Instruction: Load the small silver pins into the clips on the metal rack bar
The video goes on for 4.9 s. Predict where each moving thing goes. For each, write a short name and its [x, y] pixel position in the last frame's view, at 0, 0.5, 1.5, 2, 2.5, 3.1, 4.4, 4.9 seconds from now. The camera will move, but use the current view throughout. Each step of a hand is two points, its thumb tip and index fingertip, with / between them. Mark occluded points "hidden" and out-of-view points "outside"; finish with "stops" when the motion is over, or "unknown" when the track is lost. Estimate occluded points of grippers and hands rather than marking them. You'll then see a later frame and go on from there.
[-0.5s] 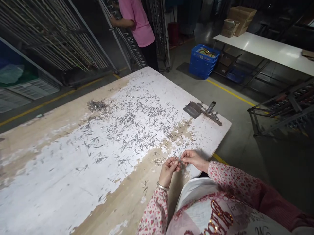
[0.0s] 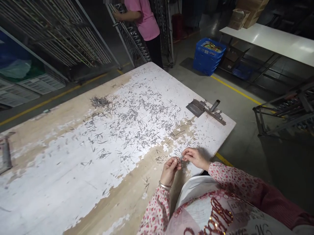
small silver pin: [180, 160] [176, 156] [179, 158] [180, 160] [181, 159] [182, 163] [188, 165] [188, 167]
left hand: [178, 159]/[179, 162] [174, 157]/[174, 156] [176, 158]/[175, 158] [178, 160]/[177, 160] [178, 162]/[176, 161] [179, 164]/[177, 163] [187, 169]/[184, 165] [185, 168]/[184, 170]
right hand: [184, 157]/[183, 156] [187, 152]/[185, 153] [184, 158]/[183, 160] [185, 160]/[184, 162] [185, 158]/[184, 159] [187, 162]/[185, 163] [193, 165]/[193, 168] [194, 168]/[191, 169]

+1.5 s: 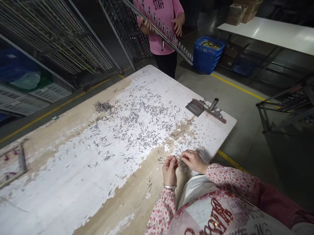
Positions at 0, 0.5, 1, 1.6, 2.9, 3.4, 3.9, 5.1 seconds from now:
small silver pin: [178, 158] [180, 159] [180, 159] [181, 162] [188, 165] [187, 166] [186, 166] [184, 164]
left hand: [175, 158]/[175, 158] [178, 160]/[177, 160] [177, 161]/[176, 161] [178, 164]/[176, 163] [186, 168]/[184, 165] [184, 168]/[184, 169] [183, 167]/[184, 170] [182, 167]/[181, 165]
right hand: [183, 158]/[182, 160] [184, 159]/[184, 161] [184, 158]/[183, 158] [186, 161]/[184, 163] [192, 164]/[192, 167] [193, 167]/[190, 169] [191, 167]/[190, 169] [193, 166]/[192, 164]

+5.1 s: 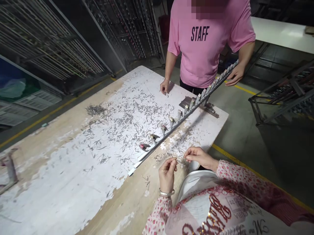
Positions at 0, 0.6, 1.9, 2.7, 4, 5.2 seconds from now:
small silver pin: [178, 158] [183, 160] [188, 162] [190, 157] [192, 159] [193, 161]
left hand: [175, 161]/[175, 160] [180, 161]/[181, 161] [184, 163]/[185, 163] [188, 160]/[188, 161] [191, 161]/[191, 159] [195, 163]/[192, 161]
right hand: [185, 158]/[185, 157] [186, 162]/[185, 163] [193, 157]/[192, 160] [193, 156]/[192, 156] [194, 160]/[194, 161] [195, 161]/[192, 159]

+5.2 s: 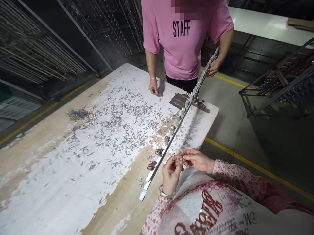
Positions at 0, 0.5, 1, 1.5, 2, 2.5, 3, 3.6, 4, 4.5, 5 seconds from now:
small silver pin: [182, 159] [182, 158] [186, 162] [191, 167] [193, 129] [195, 96] [197, 69] [201, 70] [202, 71] hidden hidden
left hand: [183, 161]/[181, 158] [183, 159]/[181, 157] [187, 165]/[185, 166] [188, 162]/[188, 165] unknown
right hand: [184, 158]/[182, 157] [185, 155]/[184, 155] [187, 159]/[186, 160] [188, 150]/[187, 150] [194, 133]/[192, 135] [207, 98]/[205, 100] [198, 84]/[198, 80] [194, 86]/[194, 86] [194, 86]/[194, 86] [201, 86]/[200, 87] [198, 88]/[196, 86]

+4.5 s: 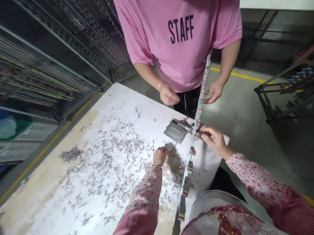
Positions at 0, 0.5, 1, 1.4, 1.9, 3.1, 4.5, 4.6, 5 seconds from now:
small silver pin: hidden [167, 149] [189, 135] [197, 132] [202, 139] hidden hidden hidden hidden
left hand: [168, 150]/[167, 149] [166, 149]/[166, 150] [188, 136]/[186, 134] [194, 134]/[195, 134] [197, 138]/[200, 133] [183, 147]/[183, 146] [170, 157]/[169, 156] [169, 156]/[167, 155] [165, 156]/[164, 154]
right hand: [202, 135]/[201, 133] [197, 141]/[194, 135] [191, 139]/[192, 136] [190, 140]/[192, 138] [191, 140]/[193, 137] [188, 154]/[191, 150] [195, 173]/[192, 162] [193, 173]/[191, 163] [189, 172]/[188, 163]

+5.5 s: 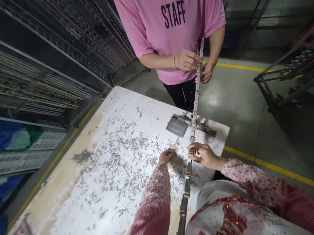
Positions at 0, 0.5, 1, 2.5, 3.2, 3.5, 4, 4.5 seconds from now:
small silver pin: hidden hidden [173, 144] [192, 155] hidden hidden hidden hidden
small silver pin: hidden hidden hidden hidden hidden hidden [178, 164] [185, 178]
left hand: [173, 152]/[172, 152] [178, 146]/[176, 145] [173, 144]/[172, 144] [188, 157]/[191, 158] [181, 157]/[182, 155] [184, 157]/[184, 157] [174, 169]/[175, 163] [179, 181]/[182, 178]
right hand: [190, 157]/[189, 151] [190, 157]/[189, 151] [188, 158]/[189, 151] [190, 155]/[191, 154] [201, 160]/[203, 158] [200, 170]/[198, 164] [186, 173]/[188, 162] [188, 170]/[189, 167]

